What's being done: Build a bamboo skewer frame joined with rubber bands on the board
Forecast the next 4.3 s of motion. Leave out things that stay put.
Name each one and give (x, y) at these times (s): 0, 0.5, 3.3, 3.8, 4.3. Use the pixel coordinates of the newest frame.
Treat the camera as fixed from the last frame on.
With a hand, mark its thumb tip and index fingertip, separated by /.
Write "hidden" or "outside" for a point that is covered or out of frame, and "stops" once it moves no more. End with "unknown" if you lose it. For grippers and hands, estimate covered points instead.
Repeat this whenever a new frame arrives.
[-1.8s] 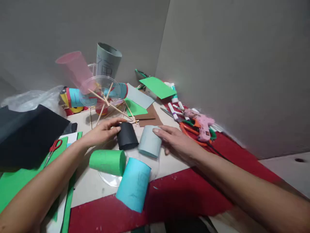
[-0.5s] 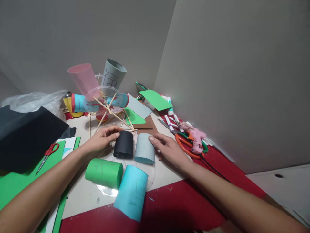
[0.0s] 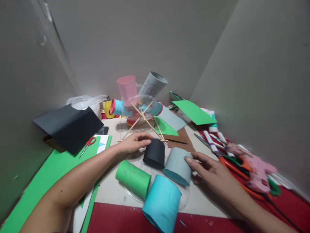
small pale grey-blue paper cup: (178, 166) (174, 165) (187, 160) (191, 157) (191, 157)
brown paper cup with blue base: (53, 143) (53, 143) hidden (128, 151) (219, 171)
right hand: (184, 157)/(184, 157) (180, 155)/(182, 156) (189, 157)/(185, 156) (196, 153)/(193, 140) (243, 167)/(203, 143)

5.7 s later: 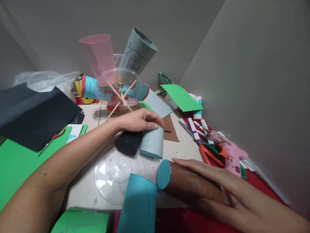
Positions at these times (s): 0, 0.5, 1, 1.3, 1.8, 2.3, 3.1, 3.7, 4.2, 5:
black paper cup: (129, 142) (129, 142) (129, 142) (129, 142) (127, 143) (125, 142) (130, 143) (131, 145) (131, 145) (135, 144)
brown paper cup with blue base: (190, 184) (180, 181) (177, 180) (177, 182) (177, 183) stops
left hand: (159, 128)/(165, 130) (159, 130)/(165, 132) (164, 133)/(171, 132) (165, 133)/(171, 132) (157, 129)/(159, 130) (141, 133)/(139, 136) (136, 123)/(129, 130) (136, 123)/(130, 132) (133, 122)/(131, 128) unknown
right hand: (197, 199)/(174, 163) (183, 192)/(166, 160) (180, 193)/(165, 161) (182, 197)/(170, 152) (179, 195)/(170, 151) (179, 195)/(168, 152) (176, 196)/(165, 155) (176, 195)/(166, 154) (176, 194)/(166, 154) (179, 194)/(166, 156)

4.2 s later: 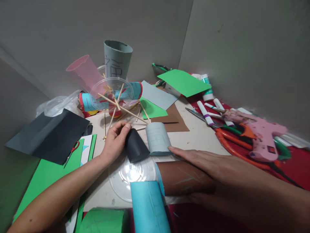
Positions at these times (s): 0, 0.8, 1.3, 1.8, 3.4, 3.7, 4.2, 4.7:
green paper cup: (106, 221) (106, 221) (106, 221) (106, 221) (106, 192) (116, 183) (123, 180) (123, 176)
bright blue paper cup: (150, 207) (151, 208) (152, 208) (156, 207) (161, 207) stops
brown paper cup with blue base: (185, 177) (185, 179) (184, 178) (191, 175) (193, 177) (193, 176) (196, 175) (193, 172)
right hand: (189, 189)/(169, 149) (192, 188)/(170, 151) (192, 187)/(171, 152) (197, 186)/(176, 151) (197, 184)/(177, 153) (195, 182)/(175, 151) (197, 183)/(174, 150) (198, 185)/(173, 145)

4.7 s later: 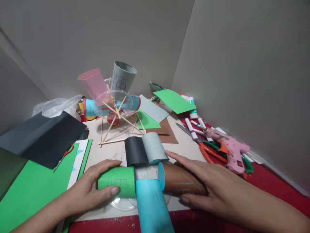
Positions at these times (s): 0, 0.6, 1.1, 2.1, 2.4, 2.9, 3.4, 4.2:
green paper cup: (118, 182) (118, 182) (119, 181) (123, 181) (121, 180) (115, 174) (115, 179) (114, 192)
bright blue paper cup: (154, 206) (154, 206) (154, 206) (154, 206) (154, 206) (154, 206) (154, 206) (156, 217)
brown paper cup with blue base: (181, 179) (181, 180) (181, 182) (180, 182) (178, 183) (178, 181) (182, 189) (179, 176)
left hand: (116, 188)/(121, 164) (117, 184)/(120, 162) (118, 182)/(121, 164) (115, 178)/(119, 158) (109, 174)/(117, 157) (95, 166)/(112, 154) unknown
right hand: (186, 192)/(166, 154) (184, 195)/(168, 163) (184, 196)/(168, 164) (181, 196)/(167, 170) (178, 195)/(164, 167) (181, 198)/(169, 166) (193, 214)/(170, 165) (185, 195)/(167, 161)

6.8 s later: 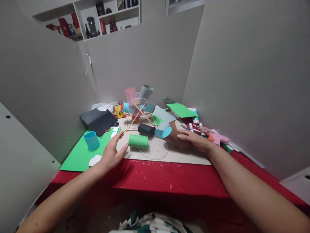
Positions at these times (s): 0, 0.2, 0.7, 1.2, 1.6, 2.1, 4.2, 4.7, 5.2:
black paper cup: (146, 130) (146, 130) (146, 130) (146, 130) (147, 131) (123, 124) (111, 129) stops
small pale grey-blue paper cup: (162, 129) (162, 129) (162, 129) (162, 129) (162, 129) (162, 129) (125, 131) stops
green paper cup: (139, 141) (138, 140) (117, 122) (101, 132) stops
left hand: (126, 145)/(124, 132) (133, 142)/(129, 130) (116, 119)/(117, 111) (126, 126)/(126, 118) (146, 125)/(142, 118) (125, 122)/(129, 114) (127, 137)/(123, 123) (127, 135)/(121, 124) (126, 135)/(121, 126)

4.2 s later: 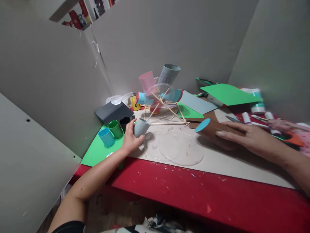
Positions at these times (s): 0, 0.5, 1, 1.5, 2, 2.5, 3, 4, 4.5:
brown paper cup with blue base: hidden hidden (215, 133) (205, 134) (205, 134) (207, 132) (211, 134) (209, 130) (207, 134)
left hand: (142, 135)/(138, 119) (143, 131)/(135, 119) (142, 132)/(136, 122) (140, 133)/(131, 119) (142, 132)/(134, 117) (142, 133)/(134, 118) (146, 138)/(143, 121) unknown

